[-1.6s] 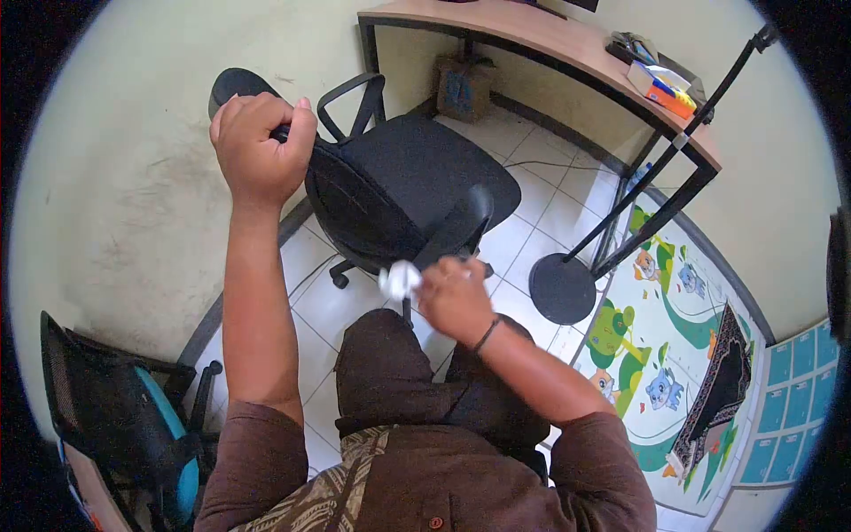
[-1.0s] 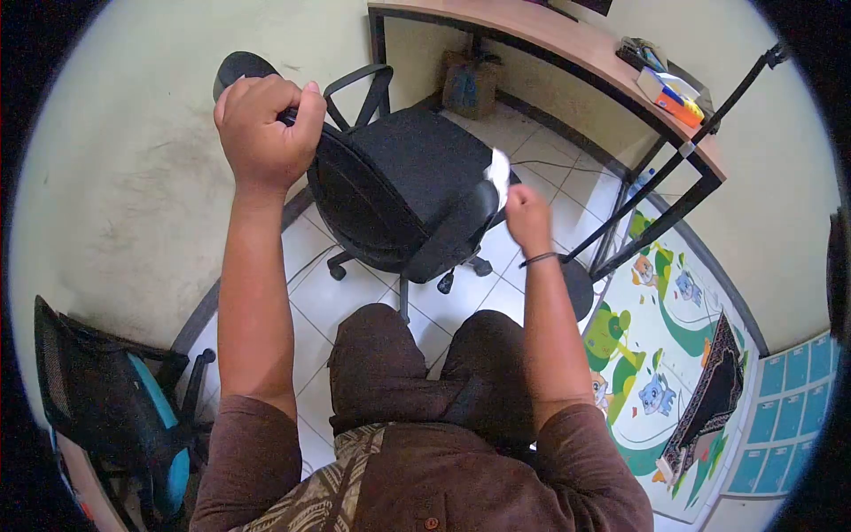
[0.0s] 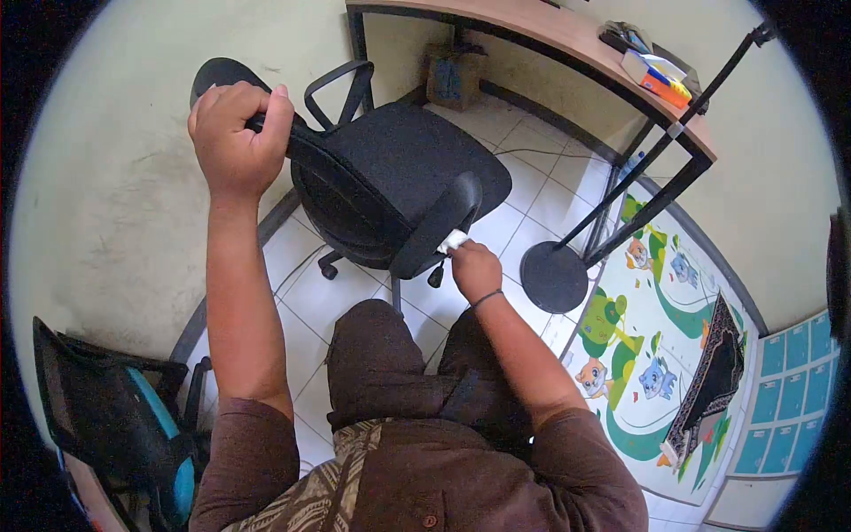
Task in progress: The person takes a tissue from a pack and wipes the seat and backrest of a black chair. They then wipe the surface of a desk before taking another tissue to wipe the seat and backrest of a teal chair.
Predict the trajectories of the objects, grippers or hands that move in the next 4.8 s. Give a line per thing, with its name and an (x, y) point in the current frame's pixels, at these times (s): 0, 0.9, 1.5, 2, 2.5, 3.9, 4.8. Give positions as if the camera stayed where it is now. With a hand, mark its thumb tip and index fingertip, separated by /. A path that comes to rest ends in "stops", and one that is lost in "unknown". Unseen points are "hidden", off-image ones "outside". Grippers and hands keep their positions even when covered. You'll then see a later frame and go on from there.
black mesh office chair: (383, 180) (379, 178) (385, 177) (389, 175) (385, 177) (378, 168) (361, 164)
crumpled white tissue: (453, 241) (480, 237) (476, 248) (441, 270) (440, 270) (456, 258) (473, 330)
left hand: (281, 85)/(265, 112) (289, 79)/(272, 110) (298, 82)/(282, 108) (291, 84)/(276, 107) (286, 85)/(272, 110) (250, 87)/(241, 114) (214, 84)/(210, 68)
right hand: (457, 250)/(455, 249) (468, 248)/(474, 242) (467, 251)/(472, 254) (440, 268)/(444, 264) (435, 273)/(434, 266) (461, 256)/(465, 251) (475, 321)/(476, 313)

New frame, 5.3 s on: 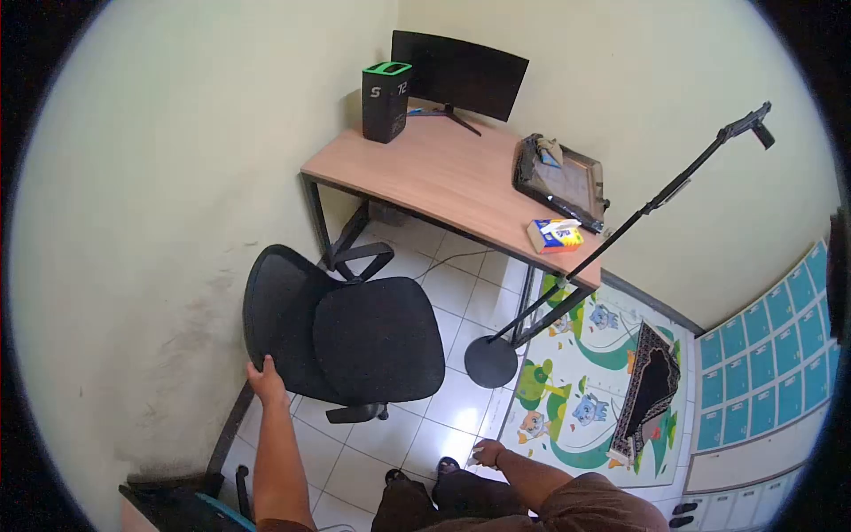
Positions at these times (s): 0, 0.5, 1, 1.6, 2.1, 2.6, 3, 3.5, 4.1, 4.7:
black mesh office chair: (346, 339) (317, 346) (294, 347) (290, 337) stops
crumpled white tissue: (473, 458) (532, 456) (537, 365) (497, 239) (456, 185) (391, 146) (410, 196) (359, 141) (328, 141) (367, 159)
left hand: (267, 352)/(260, 350) (245, 380)/(236, 387) (229, 387)/(219, 399) (257, 333)/(231, 334) (343, 163)/(326, 163) (339, 158)/(323, 158) (339, 159)/(322, 159) (329, 160)/(315, 162) (385, 282)/(380, 294) (377, 326)/(373, 328)
right hand: (474, 460)/(474, 451) (528, 453)/(528, 448) (538, 362)/(539, 357) (502, 244)/(499, 239) (444, 210)/(450, 190) (384, 161)/(387, 151) (411, 206)/(406, 198) (353, 155)/(356, 143) (314, 155)/(323, 147) (373, 170)/(368, 160)

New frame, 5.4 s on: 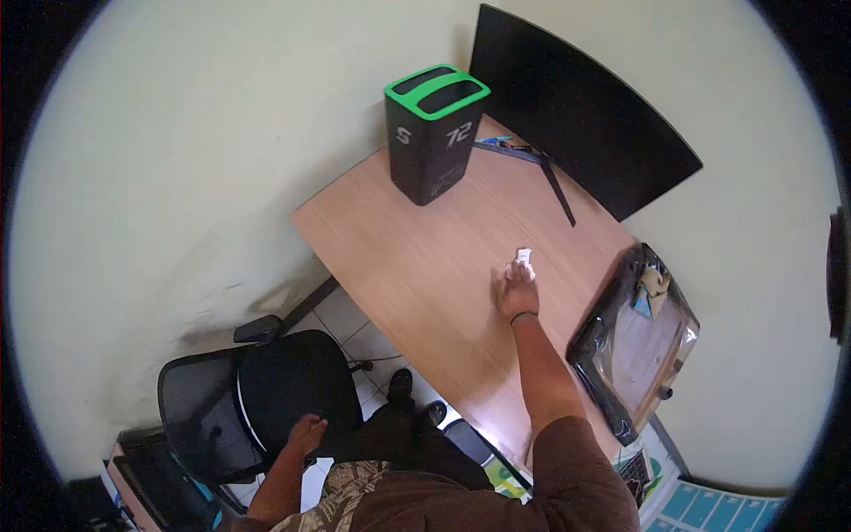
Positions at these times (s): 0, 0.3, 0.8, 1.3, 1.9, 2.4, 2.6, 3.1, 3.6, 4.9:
crumpled white tissue: (523, 262) (479, 291) (447, 239) (511, 199) (482, 177) (350, 189) (374, 154) (333, 223) (355, 184) (378, 240)
left hand: (324, 419)/(318, 419) (353, 424)/(344, 418) (345, 328)/(347, 331) (353, 289)/(350, 295) (352, 291)/(350, 292) (352, 298)/(348, 300) (353, 297)/(349, 302) (340, 251)/(335, 239) (358, 197)/(365, 187) (377, 256)/(382, 246)
right hand: (485, 279)/(503, 264) (455, 322)/(479, 292) (426, 270)/(447, 250) (480, 212)/(498, 204) (457, 204)/(480, 182) (345, 220)/(355, 192) (346, 168)/(373, 155) (344, 232)/(343, 216) (386, 272)/(396, 248) (406, 267)/(413, 255)

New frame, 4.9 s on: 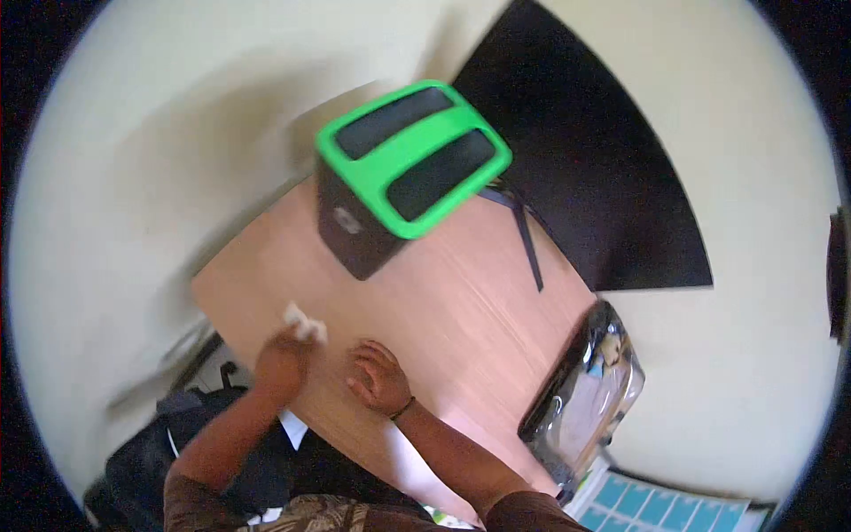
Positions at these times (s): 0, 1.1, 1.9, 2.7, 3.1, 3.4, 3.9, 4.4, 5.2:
crumpled white tissue: (304, 325) (511, 222) (519, 229) (569, 328) (560, 329) (506, 311) (425, 433) (426, 449) (456, 481)
left hand: (306, 349)/(311, 332) (514, 250)/(516, 227) (522, 233)/(522, 231) (561, 347)/(562, 333) (546, 354)/(557, 342) (498, 334)/(505, 322) (409, 445)/(425, 433) (416, 460)/(423, 457) (451, 487)/(452, 481)
right hand: (350, 378)/(356, 356) (431, 416)/(448, 397) (434, 415)/(447, 401) (437, 415)/(450, 398) (444, 420)/(457, 404) (445, 426)/(451, 410) (453, 520)/(460, 512) outside outside

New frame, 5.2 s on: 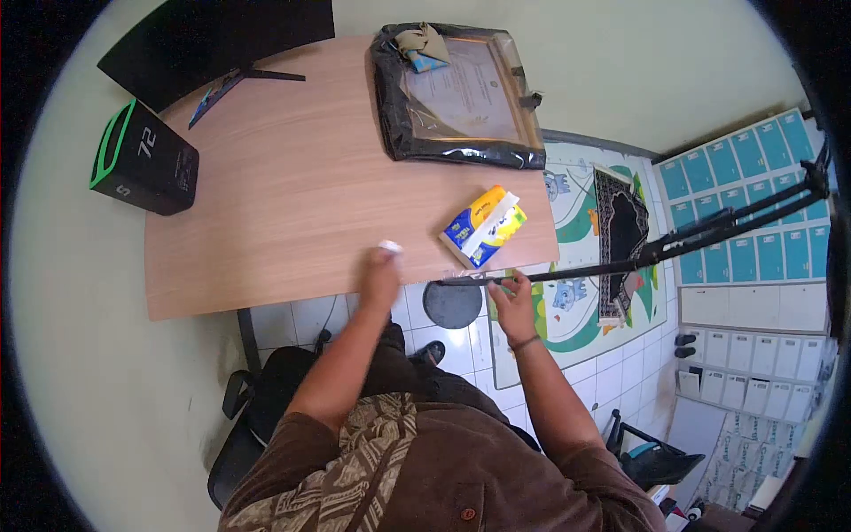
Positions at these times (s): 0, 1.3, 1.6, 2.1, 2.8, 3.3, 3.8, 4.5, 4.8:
crumpled white tissue: (390, 249) (351, 187) (484, 267) (519, 241) (543, 216) (534, 234) (389, 198) (226, 220) (359, 265)
yellow and blue tissue pack: (484, 227) (528, 348) (538, 369) (556, 375) (551, 377) (551, 378) (543, 373) (442, 258) (449, 213)
left hand: (389, 257)/(390, 253) (363, 196)/(362, 196) (466, 264)/(472, 260) (512, 234)/(514, 231) (541, 220)/(535, 220) (529, 226)/(523, 225) (388, 209)/(388, 203) (236, 229)/(236, 225) (360, 270)/(360, 259)
right hand: (490, 283)/(514, 268) (526, 374)/(548, 315) (540, 396)/(559, 338) (551, 404)/(577, 349) (546, 403)/(572, 354) (546, 402)/(573, 355) (542, 401)/(562, 350) (446, 289)/(450, 230) (444, 244)/(458, 193)

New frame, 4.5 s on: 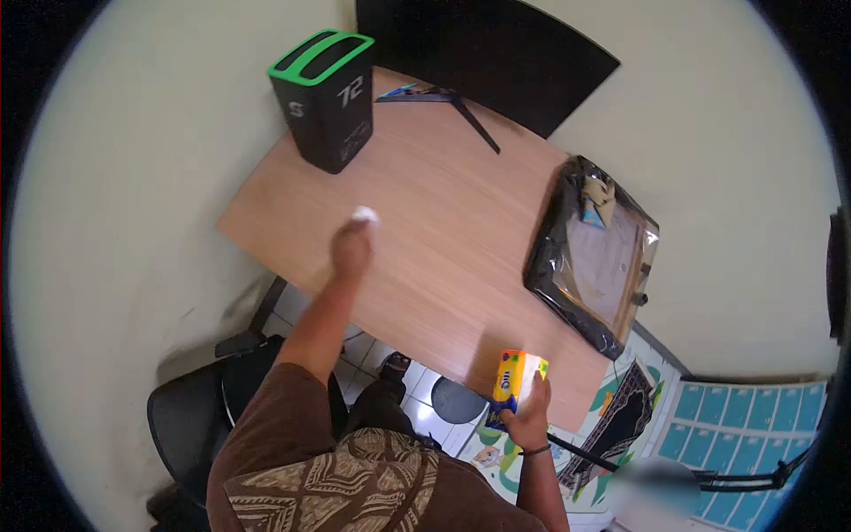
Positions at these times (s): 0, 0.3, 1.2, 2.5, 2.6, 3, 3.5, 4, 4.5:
black mesh office chair: (229, 396) (229, 396) (229, 396) (292, 414) (299, 415) (314, 412) (324, 398) (332, 391) (340, 390)
crumpled white tissue: (364, 215) (453, 348) (439, 484) (453, 511) (458, 507) hidden hidden hidden hidden
yellow and blue tissue pack: (517, 387) (541, 354) (528, 360) stops
left hand: (368, 231)/(368, 226) (451, 353)/(455, 343) (398, 493)/(399, 480) (236, 496)/(231, 488) (253, 502)/(247, 494) (298, 514)/(284, 506) (234, 467)/(240, 470) (239, 456)/(242, 460) (236, 426)/(243, 429)
right hand: (505, 411)/(539, 372) (520, 373)/(558, 345) (431, 488)/(436, 476) (447, 499)/(444, 493) (450, 491)/(445, 484) (427, 466)/(435, 465) (395, 428)/(408, 432) (404, 422)/(410, 424) (429, 405)/(438, 406)

